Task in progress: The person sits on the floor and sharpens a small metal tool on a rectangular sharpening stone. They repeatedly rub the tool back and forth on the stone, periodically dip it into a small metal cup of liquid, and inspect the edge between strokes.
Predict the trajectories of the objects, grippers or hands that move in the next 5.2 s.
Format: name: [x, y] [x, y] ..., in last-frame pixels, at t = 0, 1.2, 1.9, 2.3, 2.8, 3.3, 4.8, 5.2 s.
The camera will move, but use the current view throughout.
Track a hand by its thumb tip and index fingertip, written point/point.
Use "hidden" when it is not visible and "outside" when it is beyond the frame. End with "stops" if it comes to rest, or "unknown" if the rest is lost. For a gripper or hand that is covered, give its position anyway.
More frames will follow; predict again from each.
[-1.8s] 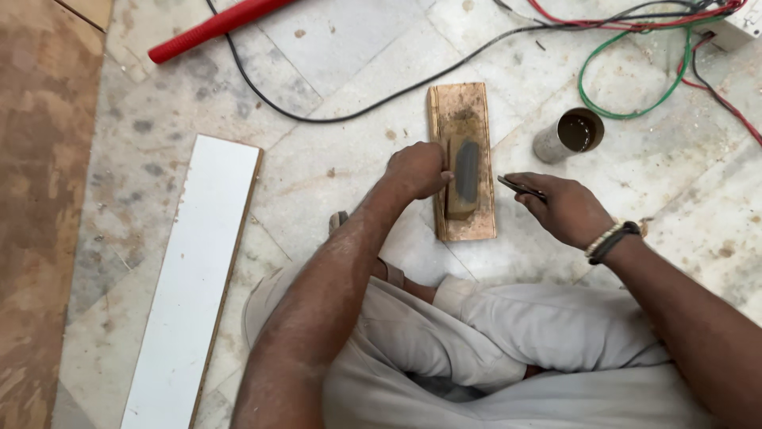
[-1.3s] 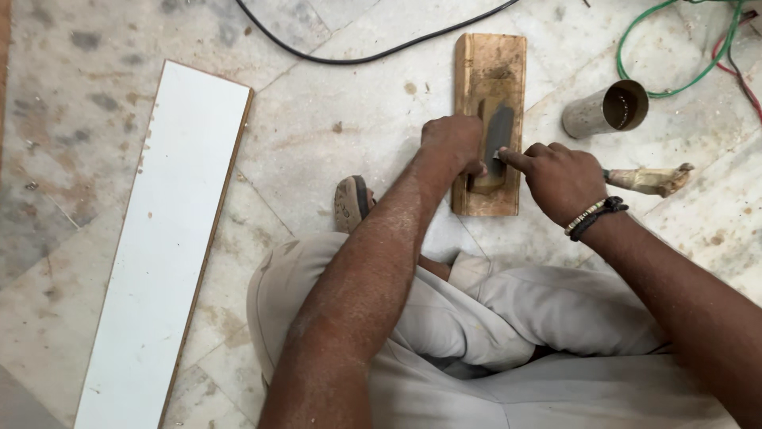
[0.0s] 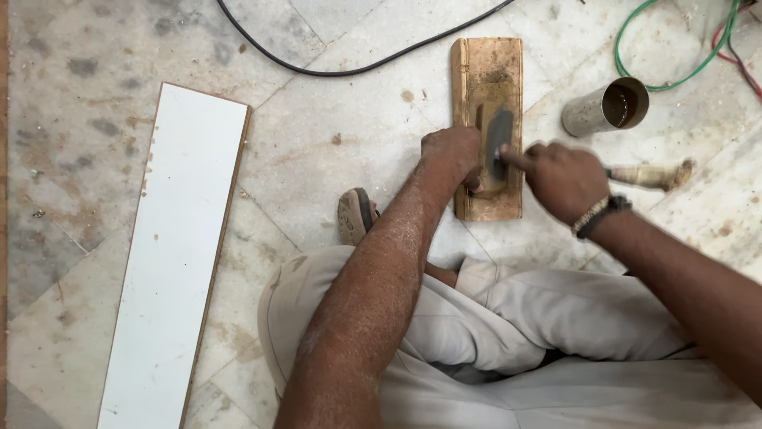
metal chisel with green neck and pale handle: [595, 170] [595, 151] [590, 185] [592, 188] [590, 186] [586, 185] [589, 188] [592, 150]
right hand: [534, 158]/[505, 153] [530, 153]/[507, 144] [530, 175]/[502, 162] [532, 179]/[503, 167] [531, 178]/[500, 165] [531, 177]/[499, 162] [531, 179]/[502, 162] [530, 152]/[507, 139]

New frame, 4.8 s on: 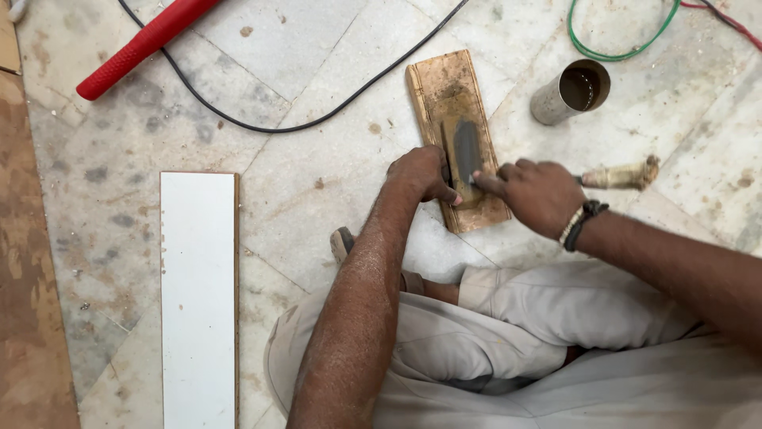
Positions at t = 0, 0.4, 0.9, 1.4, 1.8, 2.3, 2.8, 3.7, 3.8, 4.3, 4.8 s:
metal chisel with green neck and pale handle: [566, 180] [562, 142] [561, 139] [559, 128] [557, 142] [571, 202] [565, 207] [560, 202] [560, 203] [558, 202] [559, 208]
left hand: [457, 208]/[439, 172] [457, 208]/[439, 173] [456, 208]/[439, 175] [457, 208]/[440, 176] [458, 207]/[440, 180] [455, 182]/[435, 160] [541, 149]/[537, 156] [523, 139]/[524, 150] [531, 144]/[524, 154] [544, 148]/[520, 156] [536, 155]/[516, 160]
right hand: [507, 181]/[477, 169] [502, 155]/[478, 146] [503, 149]/[478, 141] [500, 138]/[475, 128] [501, 147]/[476, 140] [547, 174]/[519, 163] [562, 172]/[523, 174] [554, 172]/[518, 175] [553, 172]/[518, 174] [551, 171]/[515, 169] [556, 173]/[521, 179]

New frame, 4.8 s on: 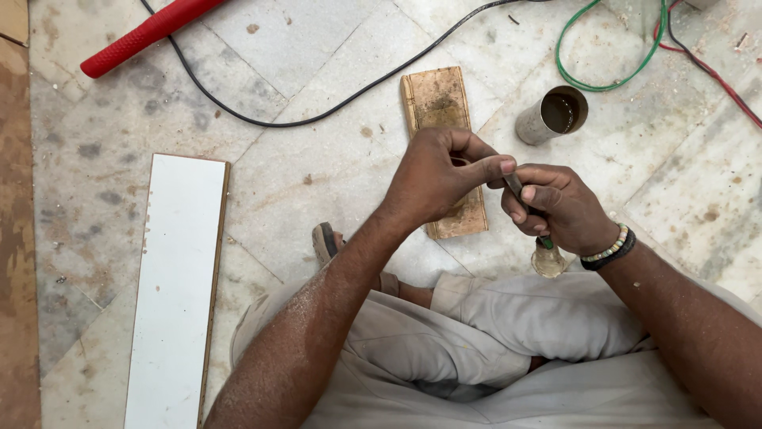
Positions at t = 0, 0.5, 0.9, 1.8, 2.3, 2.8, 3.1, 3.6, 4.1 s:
metal chisel with green neck and pale handle: [533, 220] [539, 208] [668, 149] [676, 137] [542, 198] [546, 185] [547, 185] [550, 158] [552, 150]
left hand: [512, 165]/[495, 169] [484, 129]/[477, 165] [489, 169]/[459, 180] [469, 180]/[442, 190] [433, 171]/[417, 163] [454, 155]/[438, 143] [452, 156]/[441, 141] [445, 147]/[440, 143] [447, 148]/[440, 143]
right hand: [532, 185]/[500, 190] [533, 169]/[506, 157] [587, 137]/[584, 121] [603, 128]/[600, 132] [492, 185]/[480, 167] [493, 177]/[468, 168] [492, 178]/[467, 169] [490, 152]/[467, 149] [489, 145]/[468, 143]

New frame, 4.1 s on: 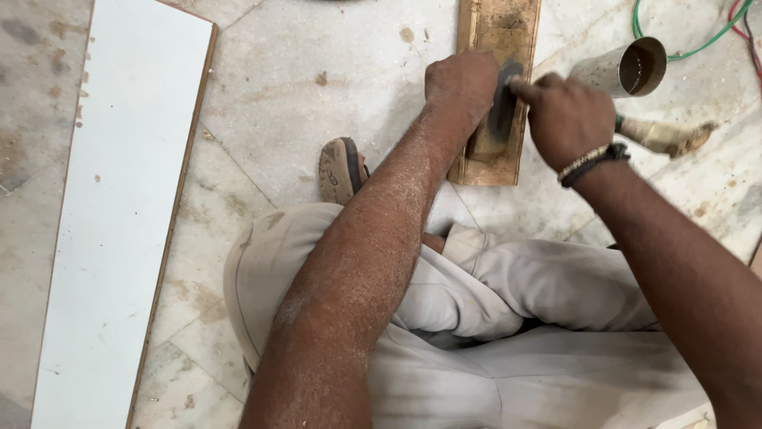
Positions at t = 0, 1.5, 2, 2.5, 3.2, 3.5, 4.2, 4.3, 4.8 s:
metal chisel with green neck and pale handle: [611, 120] [607, 136] [606, 144] [605, 146] [618, 115] [607, 147] [612, 108] [603, 146] [599, 141]
left hand: [480, 97]/[472, 89] [490, 112]/[470, 97] [487, 108]/[473, 99] [488, 113]/[473, 98] [492, 121]/[473, 102] [489, 118]/[471, 100] stops
right hand: [539, 102]/[511, 94] [539, 116]/[515, 110] [542, 125]/[513, 115] [541, 122]/[517, 115] [545, 105]/[525, 98] [538, 127]/[512, 120] [541, 97]/[517, 91] [533, 131]/[509, 122] [530, 128]/[506, 117]

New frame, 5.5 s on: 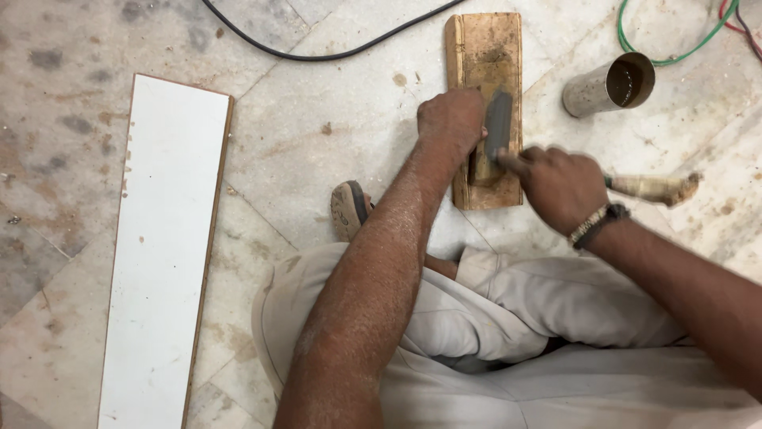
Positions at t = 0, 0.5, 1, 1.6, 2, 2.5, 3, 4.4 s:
metal chisel with green neck and pale handle: [595, 179] [592, 185] [589, 183] [590, 142] [586, 200] [586, 185] [598, 193] [584, 182]
left hand: [483, 138]/[463, 123] [483, 140]/[461, 122] [482, 140]/[460, 122] [481, 138]/[459, 122] [470, 122]/[453, 95] [553, 66]/[539, 77] [616, 104]/[593, 97] [610, 87]/[588, 86]
right hand: [527, 168]/[501, 154] [525, 171]/[501, 158] [522, 168]/[495, 157] [524, 131]/[501, 125] [525, 204]/[501, 205] [596, 125]/[560, 120] [615, 126]/[571, 120] [594, 121]/[558, 106]

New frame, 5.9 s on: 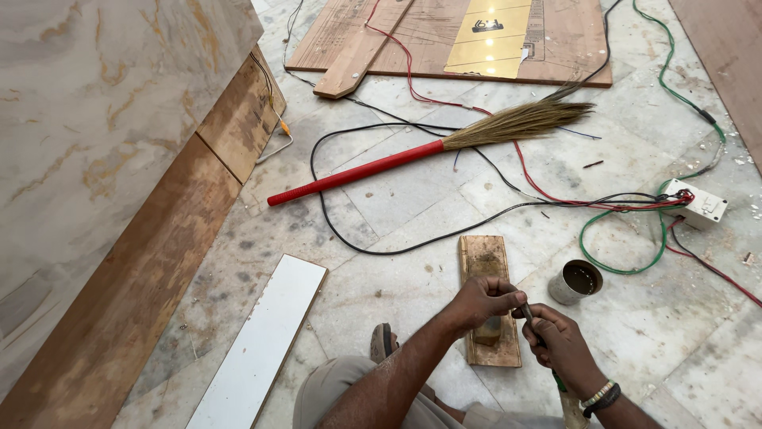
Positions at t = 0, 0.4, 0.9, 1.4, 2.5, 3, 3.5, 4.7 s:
metal chisel with green neck and pale handle: [552, 366] [551, 362] [551, 361] [549, 364] [549, 366] [548, 364] [541, 362] [553, 330]
left hand: [524, 297]/[518, 300] [521, 296]/[517, 297] [520, 290]/[520, 295] [522, 294]/[523, 295] [522, 292]/[516, 298] [515, 285]/[505, 298] [528, 300]/[528, 312] [560, 349]/[553, 358]
right hand: [535, 319]/[515, 315] [537, 318]/[517, 314] [538, 317]/[518, 313] [536, 319]/[517, 312] [534, 318]/[515, 315] [535, 318]/[514, 315] [533, 311]/[520, 324] [566, 300]/[541, 296]

